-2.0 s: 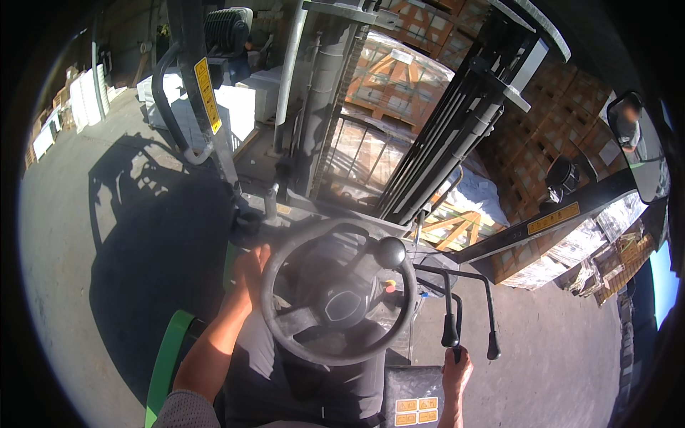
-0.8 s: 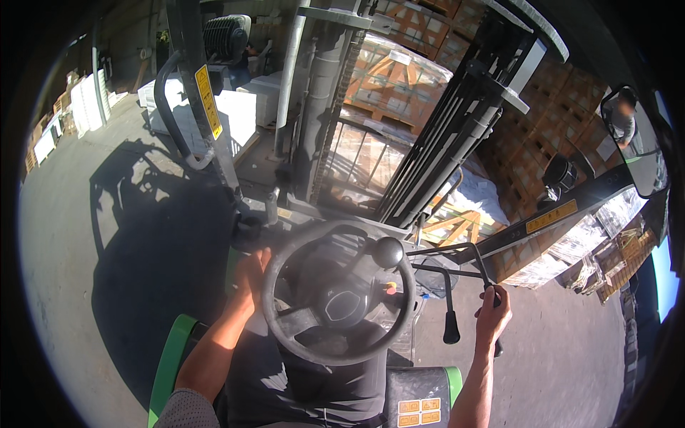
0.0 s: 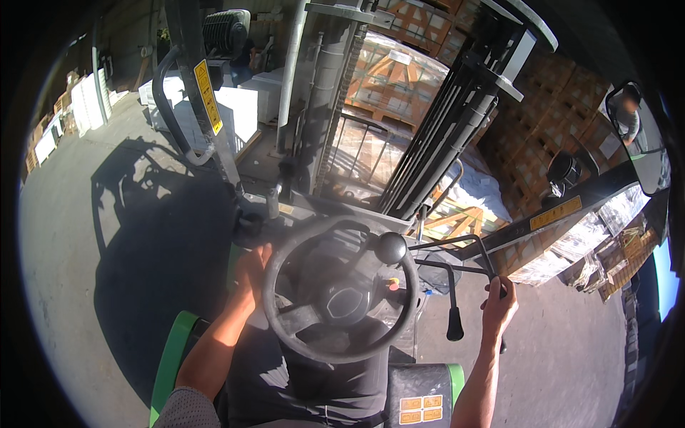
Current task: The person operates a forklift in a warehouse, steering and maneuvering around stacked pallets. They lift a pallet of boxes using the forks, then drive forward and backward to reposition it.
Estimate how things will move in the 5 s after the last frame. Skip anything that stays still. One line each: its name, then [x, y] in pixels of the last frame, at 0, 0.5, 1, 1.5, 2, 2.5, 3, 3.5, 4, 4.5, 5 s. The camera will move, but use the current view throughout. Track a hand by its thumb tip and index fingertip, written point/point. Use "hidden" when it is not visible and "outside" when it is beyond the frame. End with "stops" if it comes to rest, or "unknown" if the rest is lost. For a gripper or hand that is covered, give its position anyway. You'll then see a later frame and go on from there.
black hydraulic tilt lever: [500, 289] [498, 292] [492, 309] [478, 336] stops
wooden pallet crate of boxes: [367, 158] [367, 158] [367, 158] [367, 158] [374, 156] [375, 154] [383, 151] [390, 139] [394, 135] [384, 132] [368, 132]
green and black forklift: [340, 215] [340, 215] [340, 215] [340, 215] [343, 217] [345, 218] [350, 220] [355, 214] [358, 212] [355, 212] [346, 214]
left hand: [270, 246]/[266, 262] [269, 247]/[263, 265] [269, 248]/[265, 264] [268, 269]/[268, 273] [269, 270]/[271, 270] [266, 268]/[270, 268] [264, 266]/[266, 266] [267, 259]/[268, 263] [269, 255]/[269, 260] [276, 250]/[275, 259] [271, 239]/[266, 258]
right hand: [496, 278]/[494, 279] [496, 282]/[494, 282] [490, 301]/[488, 302] [434, 312]/[456, 291] [381, 250]/[398, 236] [398, 307]/[411, 299] [352, 228]/[371, 211] [338, 221]/[356, 204] [341, 219]/[359, 201] [338, 222]/[357, 205] [438, 285]/[454, 272]

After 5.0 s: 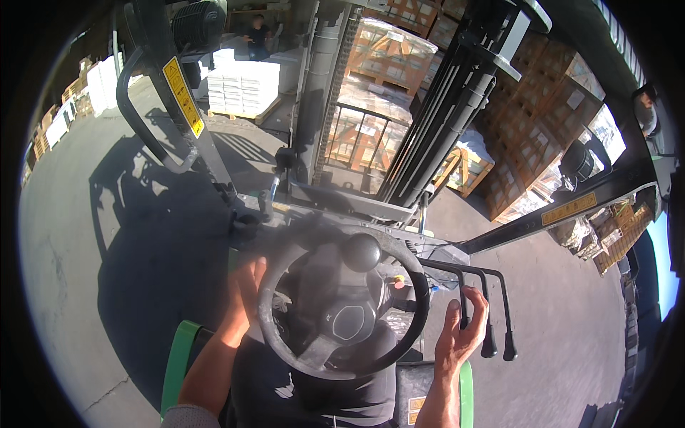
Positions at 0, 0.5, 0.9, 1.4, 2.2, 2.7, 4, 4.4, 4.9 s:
black steering wheel with knob: [344, 302] [344, 302] [344, 302] [344, 302] [344, 302] [344, 302] [360, 323] [347, 312] [345, 295]
black hydraulic tilt lever: [489, 345] [485, 339] [484, 339] [489, 337] [468, 358] [469, 358] hidden [490, 338] [490, 338]
wooden pallet crate of boxes: [368, 131] [360, 130] [356, 130] [358, 130] [360, 131] [363, 132] [316, 156] [352, 134] [401, 135]
green and black forklift: [346, 221] [336, 225] [336, 225] [336, 225] [336, 225] [336, 225] [310, 253] [330, 226] [368, 224]
left hand: [262, 257]/[260, 277] [260, 261]/[259, 280] [259, 257]/[259, 277] [266, 251]/[260, 271] [258, 267]/[260, 285] [259, 271]/[261, 285] [261, 301]/[262, 313] [257, 284]/[261, 301] [264, 274]/[263, 277]
right hand: [451, 304]/[469, 290] [477, 331]/[483, 328] [478, 335]/[484, 327] [480, 330]/[486, 324] [462, 358]/[470, 350] [462, 356]/[471, 348] [348, 286]/[357, 272] [335, 260]/[345, 246] [347, 234]/[364, 218]

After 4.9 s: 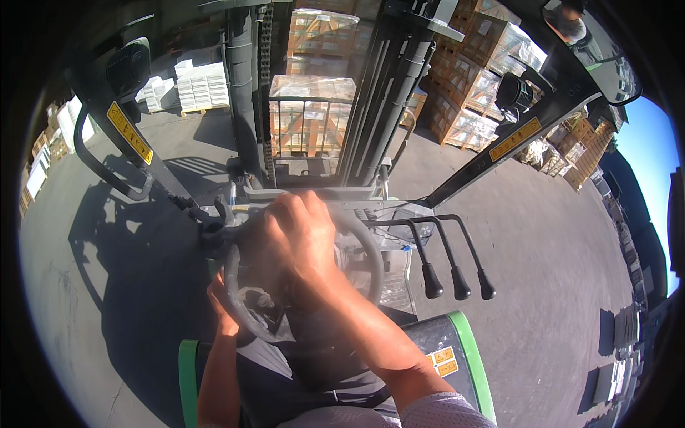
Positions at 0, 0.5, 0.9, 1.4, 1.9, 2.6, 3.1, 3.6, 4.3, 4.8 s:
black steering wheel with knob: [304, 276] [302, 279] [308, 279] [300, 277] [305, 282] [312, 283] [306, 275] [301, 279] [312, 295] [316, 290]
wooden pallet crate of boxes: [311, 118] [291, 119] [284, 122] [280, 118] [277, 118] [281, 122] [270, 127] [274, 137] [223, 173] [277, 135]
green and black forklift: [310, 207] [300, 209] [297, 211] [295, 209] [293, 209] [295, 211] [294, 212] [287, 212] [282, 227] [285, 219]
left hand: [228, 275]/[229, 278] [229, 273]/[233, 275] [222, 271]/[231, 280] [229, 283]/[227, 279] [225, 278]/[228, 282] [200, 240]/[211, 242] [302, 333]/[307, 340] [303, 347]/[304, 353] [314, 351]/[312, 354] [323, 350]/[320, 351]
right hand: [271, 217]/[281, 200] [349, 250]/[361, 238] [290, 352]/[290, 345] [310, 225]/[318, 216] [303, 346]/[304, 341] [294, 349]/[296, 344] [274, 214]/[280, 217] [332, 224]/[339, 237] [217, 267]/[234, 273] [300, 213]/[310, 224]

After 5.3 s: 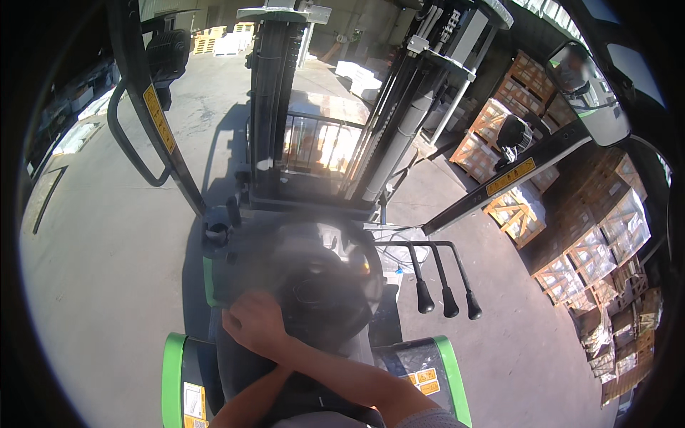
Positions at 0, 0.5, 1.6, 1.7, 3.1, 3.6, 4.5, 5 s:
black steering wheel with knob: [310, 284] [387, 133] [286, 55] [284, 57] [284, 62] [279, 54] stops
wooden pallet crate of boxes: [324, 134] [340, 96] [267, 46] [266, 46] [266, 48] [256, 50] stops
green and black forklift: [312, 219] [340, 148] [269, 67] [267, 69] [263, 75] [262, 66] [255, 70] [257, 70]
left hand: [292, 332]/[294, 328] [335, 274]/[332, 275] [283, 133]/[283, 135] [283, 133]/[283, 136] [283, 141]/[281, 145] [279, 145]/[278, 150] stops
right hand: [228, 309]/[238, 317] [328, 133]/[333, 140] [287, 77]/[290, 79] [283, 78]/[286, 79] [272, 83]/[276, 83] [288, 73]/[290, 75] [276, 64]/[277, 68] [277, 63]/[278, 67]

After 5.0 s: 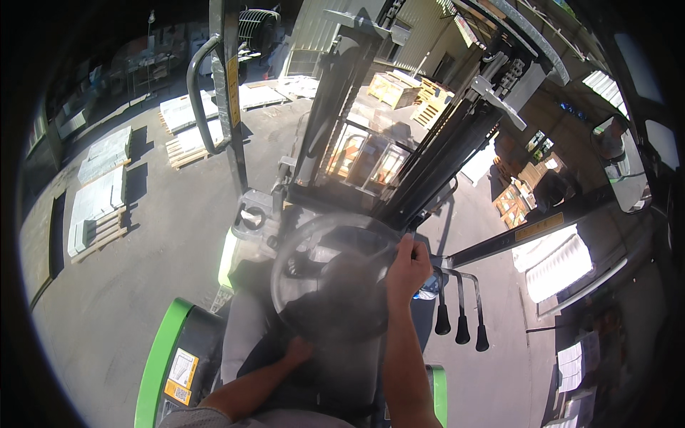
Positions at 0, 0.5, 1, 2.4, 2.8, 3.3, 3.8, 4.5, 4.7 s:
black steering wheel with knob: [340, 278] [343, 265] [345, 232] [377, 178] stops
black hydraulic tilt lever: [462, 332] [462, 332] [462, 332] [462, 332] [462, 332] [480, 335] [502, 281] [522, 259] [515, 265]
black hydraulic lift lever: [442, 321] [442, 321] [442, 321] [456, 223] [462, 197] [453, 200] stops
wooden pallet crate of boxes: [366, 150] [370, 145] [374, 139] [387, 119] [389, 112] [391, 111] [384, 111] [389, 116] [389, 116]
green and black forklift: [342, 214] [344, 207] [347, 198] [365, 180] stops
left hand: [310, 349]/[307, 349] [283, 263]/[289, 269] [283, 210]/[288, 221] [301, 209]/[299, 223] [289, 215]/[289, 228] [290, 211]/[290, 227] [286, 201]/[287, 220] [292, 183]/[294, 204] [289, 194]/[291, 213]
right hand: [405, 236]/[402, 245] [404, 225]/[400, 238] [399, 211]/[395, 224] [464, 270]/[464, 268] [483, 265]/[478, 263] [471, 294]/[476, 289] [504, 249]/[499, 254] [519, 237]/[514, 241] [516, 244]/[510, 247]

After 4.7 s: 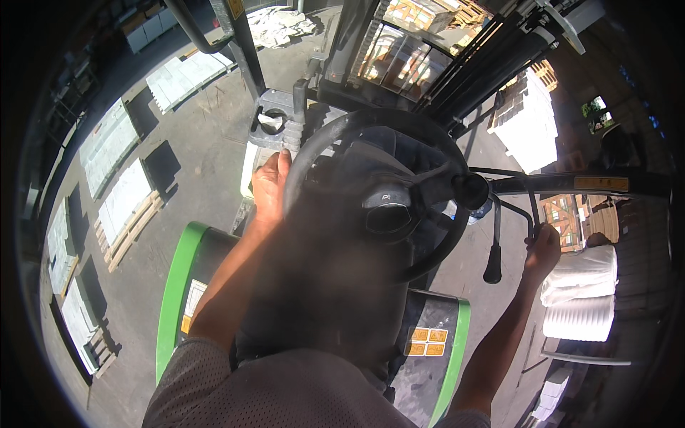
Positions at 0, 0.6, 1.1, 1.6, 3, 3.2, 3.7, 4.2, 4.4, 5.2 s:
black steering wheel with knob: [377, 199] [377, 199] [373, 199] [360, 227] [414, 358] [424, 379] [242, 354] outside outside [143, 424]
black hydraulic tilt lever: [539, 235] [512, 259] [495, 277] stops
green and black forklift: [375, 121] [375, 121] [374, 126] [366, 154] [396, 303] [406, 339] [333, 365] outside outside outside
left hand: [284, 153]/[289, 171] [291, 156]/[295, 175] [287, 163]/[291, 178] [274, 191]/[281, 201] [331, 312]/[330, 316] [341, 333]/[340, 335] [186, 296]/[189, 288] [157, 353]/[161, 349] [147, 377]/[149, 367] [114, 389]/[118, 388]
right hand: [546, 226]/[540, 225] [514, 249]/[516, 248] [435, 189]/[464, 166] [433, 204]/[444, 198] [388, 349]/[390, 346] [352, 399]/[354, 400] [222, 419]/[225, 421] outside outside outside

